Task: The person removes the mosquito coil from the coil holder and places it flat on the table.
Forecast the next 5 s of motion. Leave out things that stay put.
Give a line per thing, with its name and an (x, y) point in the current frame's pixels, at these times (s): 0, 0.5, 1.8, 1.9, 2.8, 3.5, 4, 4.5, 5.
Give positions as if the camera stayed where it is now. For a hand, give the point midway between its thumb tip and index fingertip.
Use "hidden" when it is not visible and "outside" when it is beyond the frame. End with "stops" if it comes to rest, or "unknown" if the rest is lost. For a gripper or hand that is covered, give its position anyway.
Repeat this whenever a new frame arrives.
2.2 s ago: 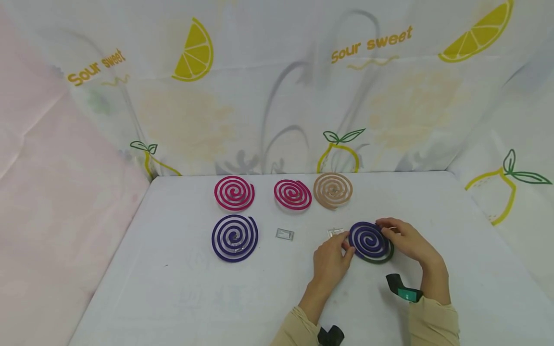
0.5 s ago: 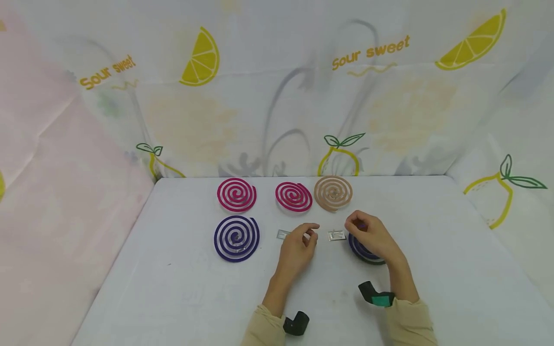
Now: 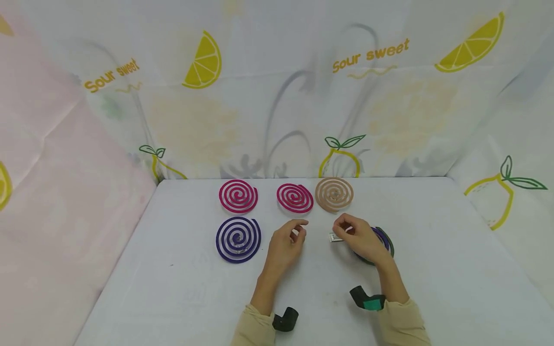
purple mosquito coil: (238, 240) (238, 240) (238, 240) (238, 240) (238, 240) (239, 240) (239, 239) (239, 237) (248, 232)
left hand: (301, 228) (291, 224) (240, 224) (237, 224) (215, 235) (216, 238) (215, 237) (214, 236) (223, 230)
right hand: (328, 230) (316, 230) (285, 239) (282, 239) (256, 244) (253, 244) (252, 244) (253, 241) (261, 233)

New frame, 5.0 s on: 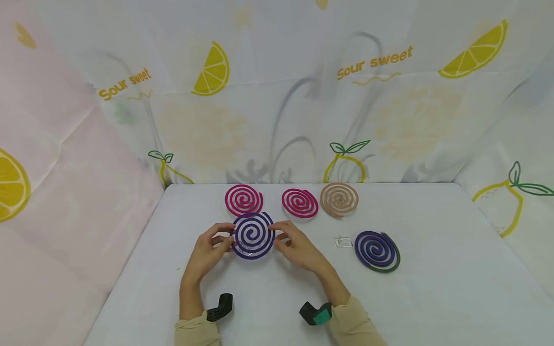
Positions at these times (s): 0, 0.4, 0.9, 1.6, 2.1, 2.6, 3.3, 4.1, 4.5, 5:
purple mosquito coil: (253, 235) (260, 234) (265, 233) (274, 234) (279, 233) (284, 233) (291, 231) (307, 232) (312, 232) (317, 231)
left hand: (228, 234) (236, 230) (243, 231) (251, 232) (256, 231) (261, 229) (268, 227) (283, 226) (289, 227) (293, 225)
right hand: (266, 236) (273, 231) (277, 229) (285, 227) (289, 227) (293, 226) (301, 224) (316, 222) (322, 221) (327, 221)

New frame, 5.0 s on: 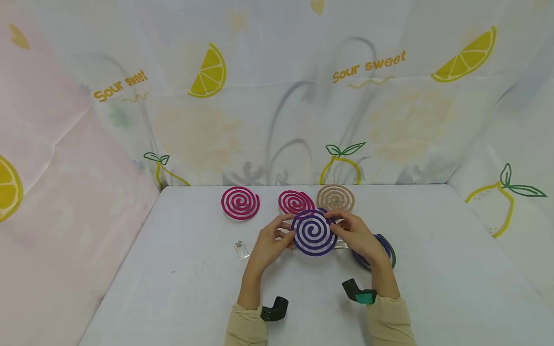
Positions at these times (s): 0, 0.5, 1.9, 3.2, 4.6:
purple mosquito coil: (314, 233) (319, 232) (329, 232) (340, 233) (358, 239)
left hand: (290, 227) (295, 227) (305, 228) (317, 232) (334, 241)
right hand: (324, 222) (328, 222) (337, 222) (351, 221) (367, 224)

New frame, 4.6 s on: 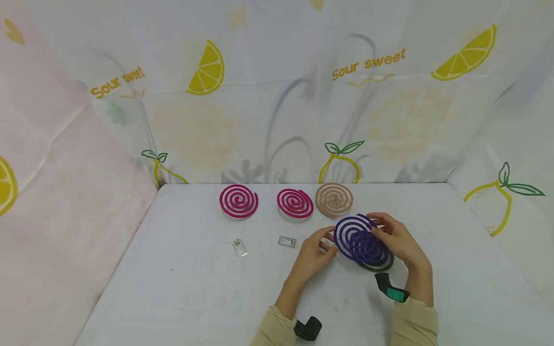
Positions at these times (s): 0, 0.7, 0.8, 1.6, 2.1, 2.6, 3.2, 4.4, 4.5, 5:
purple mosquito coil: (357, 237) (364, 241) (365, 242) (370, 246) stops
left hand: (333, 240) (340, 246) (341, 246) (346, 250) (348, 254) (348, 254) (348, 255) (334, 235) (331, 230) (323, 215)
right hand: (366, 223) (373, 226) (373, 227) (376, 231) (377, 232) (376, 235) (376, 235) (368, 216) (363, 215) (347, 220)

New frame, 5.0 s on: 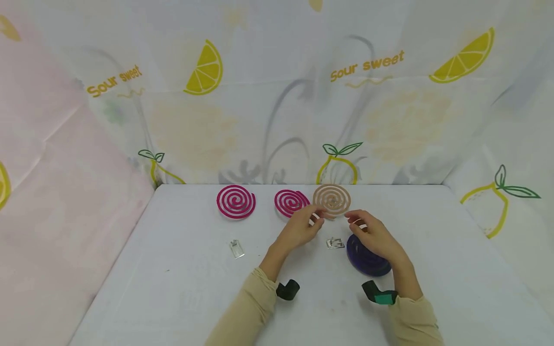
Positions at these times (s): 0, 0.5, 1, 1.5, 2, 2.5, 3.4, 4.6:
left hand: (321, 216) (317, 209) (311, 198) (310, 192) (311, 188) stops
right hand: (344, 221) (339, 222) (345, 211) (349, 201) (346, 201) stops

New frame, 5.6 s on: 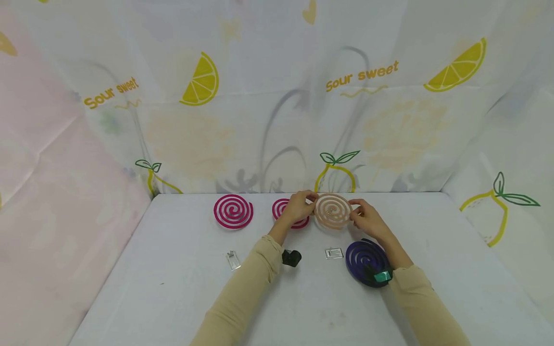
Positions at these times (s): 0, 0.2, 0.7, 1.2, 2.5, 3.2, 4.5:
tan mosquito coil: (332, 210) (332, 210) (334, 213) (337, 216) (345, 227) (352, 235) (363, 247)
left hand: (314, 200) (314, 201) (316, 203) (318, 206) (325, 218) (331, 226) (339, 237)
right hand: (347, 208) (347, 209) (348, 211) (350, 212) (359, 222) (364, 228) (373, 236)

